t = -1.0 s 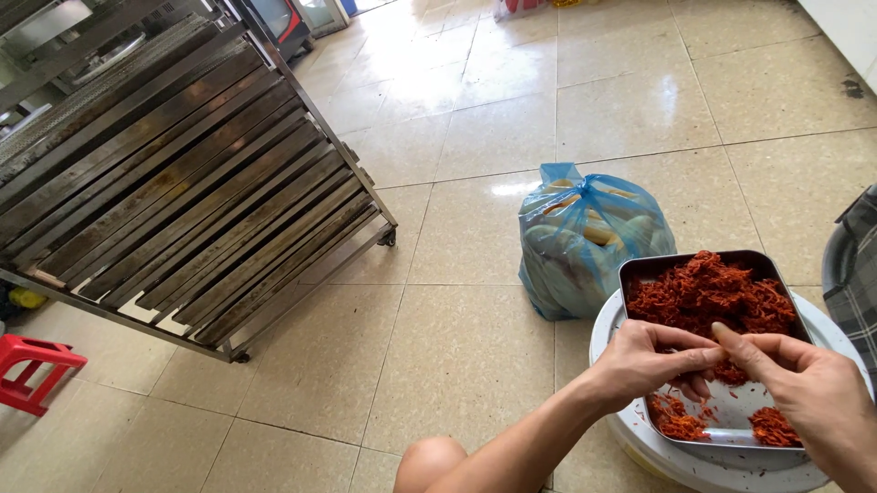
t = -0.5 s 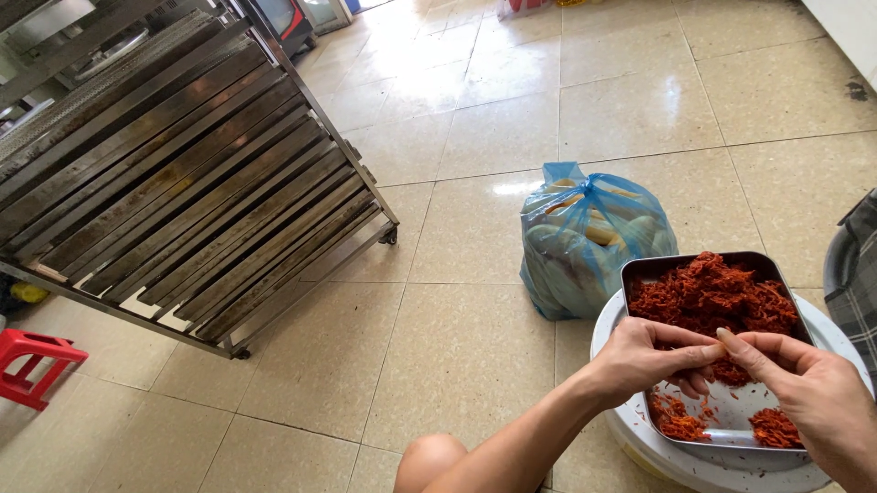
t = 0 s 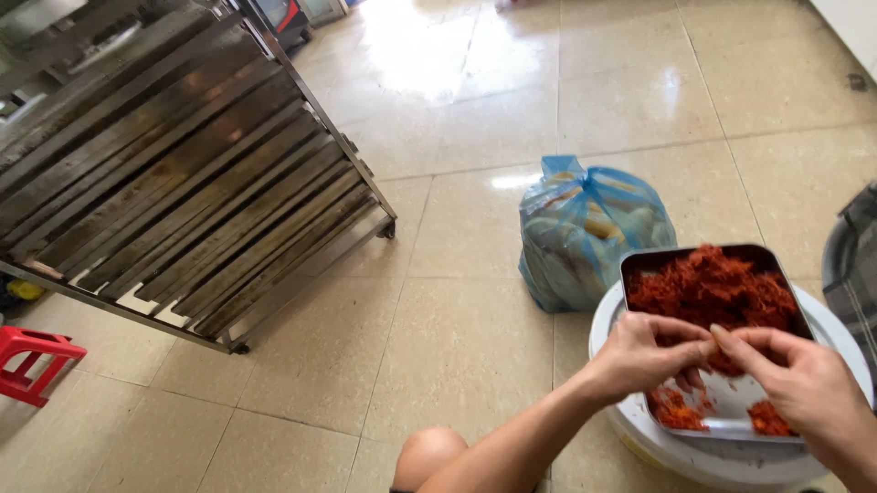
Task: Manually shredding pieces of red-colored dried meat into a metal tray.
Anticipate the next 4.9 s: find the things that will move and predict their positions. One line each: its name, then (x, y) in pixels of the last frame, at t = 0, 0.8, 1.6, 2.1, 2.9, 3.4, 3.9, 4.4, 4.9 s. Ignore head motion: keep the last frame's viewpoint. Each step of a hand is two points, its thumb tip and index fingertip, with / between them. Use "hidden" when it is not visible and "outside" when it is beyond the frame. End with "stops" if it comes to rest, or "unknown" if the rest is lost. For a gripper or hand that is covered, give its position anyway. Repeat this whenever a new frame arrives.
piece of red dried meat: (713, 351) (716, 338) (709, 334) (710, 341) (702, 352) (694, 347) (727, 355) (721, 347) (727, 351)
left hand: (704, 343)/(709, 344) (711, 331)/(719, 333) (707, 328)/(715, 334) (713, 335)/(714, 339) (701, 348)/(710, 353) (688, 341)/(697, 345) (716, 355)/(719, 365) (708, 340)/(719, 350) (701, 343)/(711, 352)
right hand: (727, 339)/(717, 348) (732, 326)/(723, 333) (725, 324)/(722, 330) (722, 333)/(727, 342) (713, 333)/(711, 340) (710, 334)/(703, 344) (743, 335)/(740, 341) (731, 326)/(735, 329) (764, 318)/(769, 317)

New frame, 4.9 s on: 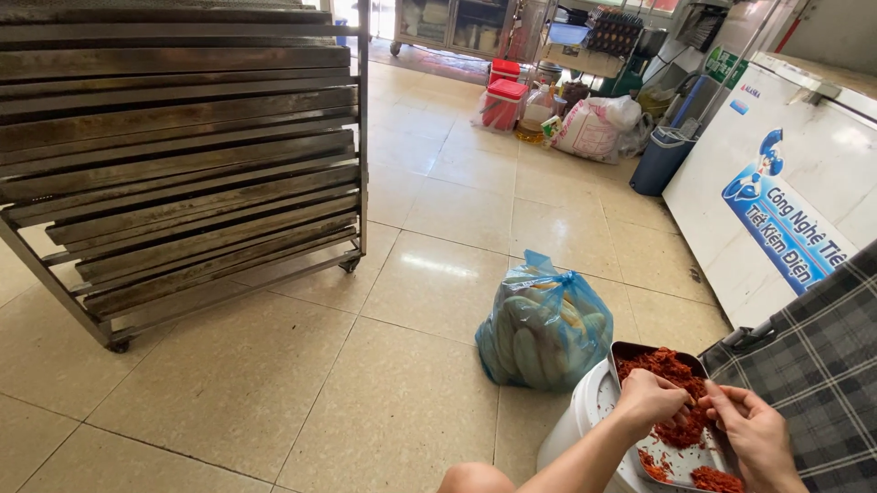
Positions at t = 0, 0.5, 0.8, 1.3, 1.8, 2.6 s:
piece of red dried meat: (692, 405) (680, 415) (675, 408) (682, 390) (670, 422) (679, 403)
left hand: (683, 394)/(686, 403) (687, 405)/(685, 413) (686, 391)/(685, 402) (699, 372)/(693, 385) (675, 423)/(654, 424) (693, 379)/(697, 398)
right hand: (716, 386)/(713, 388) (693, 404)/(684, 400) (692, 400)/(687, 383) (695, 402)/(697, 379) (687, 423)/(681, 417) (691, 398)/(685, 404)

